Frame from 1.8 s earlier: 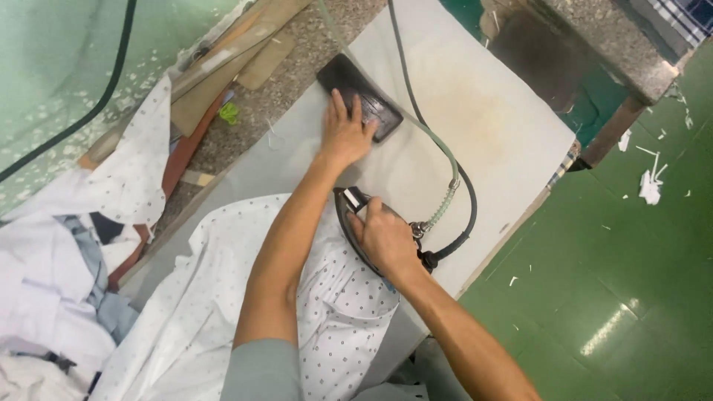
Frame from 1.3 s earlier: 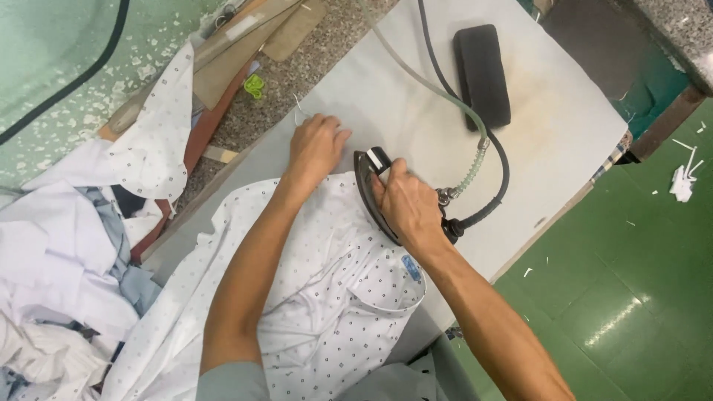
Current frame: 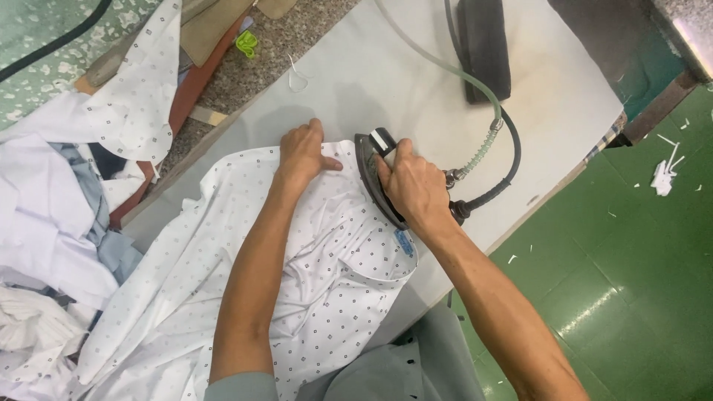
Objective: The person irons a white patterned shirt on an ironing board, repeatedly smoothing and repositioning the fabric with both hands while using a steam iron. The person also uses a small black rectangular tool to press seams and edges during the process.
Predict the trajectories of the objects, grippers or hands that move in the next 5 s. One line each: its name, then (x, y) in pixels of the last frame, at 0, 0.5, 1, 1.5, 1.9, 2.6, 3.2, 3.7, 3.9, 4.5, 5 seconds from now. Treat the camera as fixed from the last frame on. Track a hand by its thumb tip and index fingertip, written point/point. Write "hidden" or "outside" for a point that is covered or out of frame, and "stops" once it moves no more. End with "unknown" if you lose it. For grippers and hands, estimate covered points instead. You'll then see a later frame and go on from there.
steam iron: (394, 184) (393, 181) (392, 178) (395, 179) (395, 179) (394, 178) (395, 178) (397, 179) (407, 182) (609, 152) (525, 73)
black rectangular pressing block: (485, 47) (485, 47) (485, 47) (485, 47) (485, 47) (485, 47) (485, 47) (485, 47) (485, 47) (491, 40) (456, 134)
white patterned shirt: (258, 278) (256, 280) (252, 282) (252, 280) (252, 278) (255, 276) (253, 277) (259, 291) (263, 303) stops
left hand: (336, 166)/(320, 141) (335, 168)/(319, 142) (336, 168)/(320, 142) (336, 166)/(320, 141) (343, 167)/(320, 139) (343, 166)/(321, 138) (342, 165)/(320, 139) (349, 167)/(321, 138) (328, 122)/(310, 114) (512, 64)/(483, 31) (466, 153)/(433, 131)
right hand: (375, 160)/(401, 163) (374, 159)/(398, 161) (374, 156)/(399, 157) (376, 156)/(404, 157) (377, 155)/(403, 157) (377, 153)/(402, 157) (376, 154)/(403, 157) (379, 158)/(403, 157) (385, 167)/(403, 160) (605, 137)/(627, 123) (531, 62)/(544, 32)

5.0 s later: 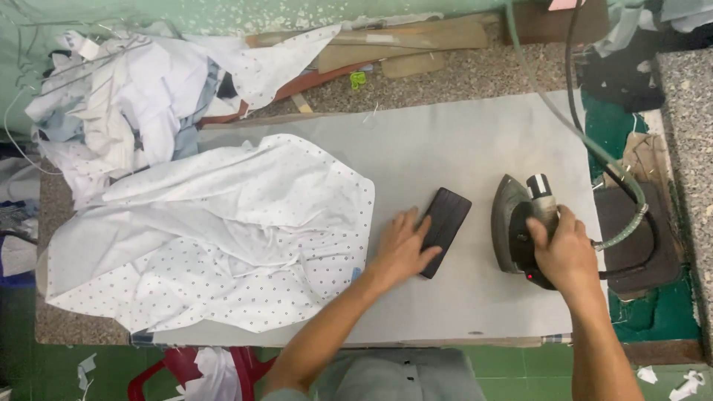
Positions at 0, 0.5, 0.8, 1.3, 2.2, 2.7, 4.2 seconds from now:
black rectangular pressing block: (441, 232) (434, 226) (376, 224) (377, 210) (381, 195) (375, 216) (397, 228)
white patterned shirt: (217, 237) (216, 230) (219, 222) (225, 218) (227, 218) (225, 216) (212, 216)
left hand: (438, 249)/(429, 218) (363, 190)/(357, 164) (358, 195)/(353, 172) (356, 195)/(356, 172) (351, 194)/(357, 168) (352, 195)/(359, 170) (354, 183)/(356, 170)
right hand: (531, 223)/(561, 211) (421, 209)/(448, 196) (362, 211)/(378, 192) (365, 192)/(380, 177) (369, 176)/(382, 161) (363, 198)/(378, 184) (378, 208)/(381, 216)

